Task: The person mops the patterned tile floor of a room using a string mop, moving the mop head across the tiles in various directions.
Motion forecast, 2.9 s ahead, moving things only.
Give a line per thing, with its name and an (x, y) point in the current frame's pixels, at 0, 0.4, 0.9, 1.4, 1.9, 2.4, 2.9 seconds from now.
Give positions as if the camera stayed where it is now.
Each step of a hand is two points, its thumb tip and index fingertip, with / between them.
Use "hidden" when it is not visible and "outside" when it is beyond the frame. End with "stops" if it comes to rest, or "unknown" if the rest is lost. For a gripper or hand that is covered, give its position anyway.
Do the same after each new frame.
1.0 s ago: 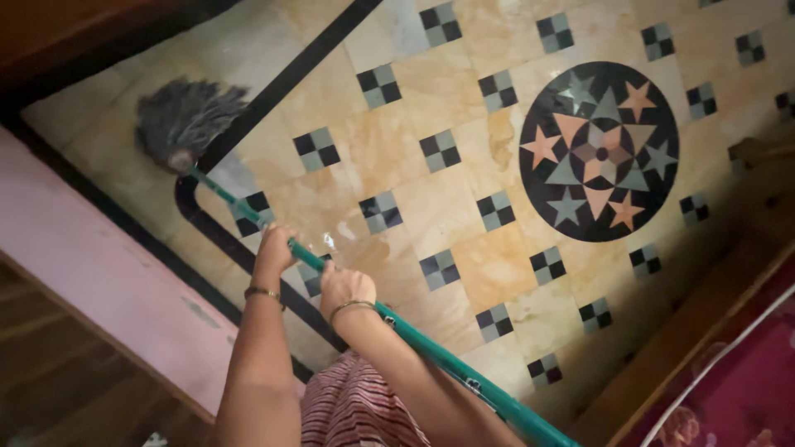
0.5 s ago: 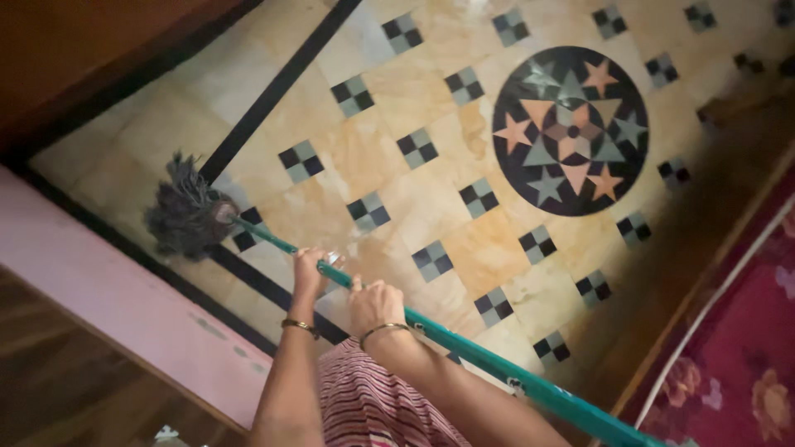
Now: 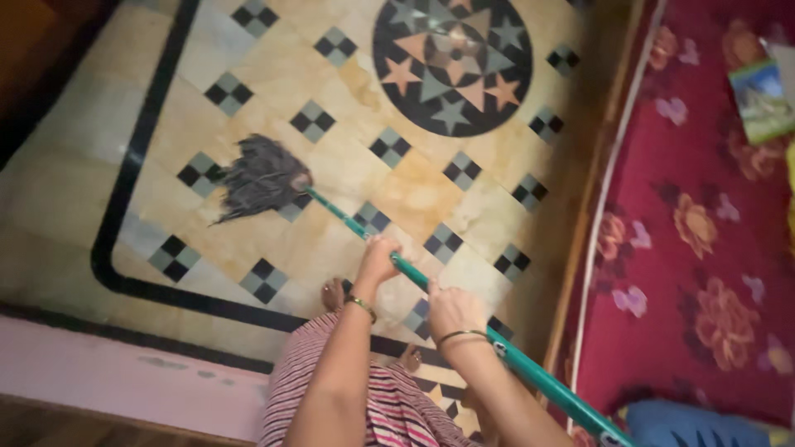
string mop with green handle: (407, 269) (441, 328) (363, 381) (516, 380) outside (483, 408) (391, 382)
left hand: (409, 262)/(396, 259) (423, 319)/(425, 312) (371, 362)/(352, 367) (517, 366)/(494, 359) outside (461, 390)/(459, 379) (396, 368)/(375, 371)
right hand: (439, 298)/(436, 285) (473, 367)/(475, 360) (391, 404)/(392, 394) (559, 435)/(553, 411) outside outside (421, 403)/(423, 399)

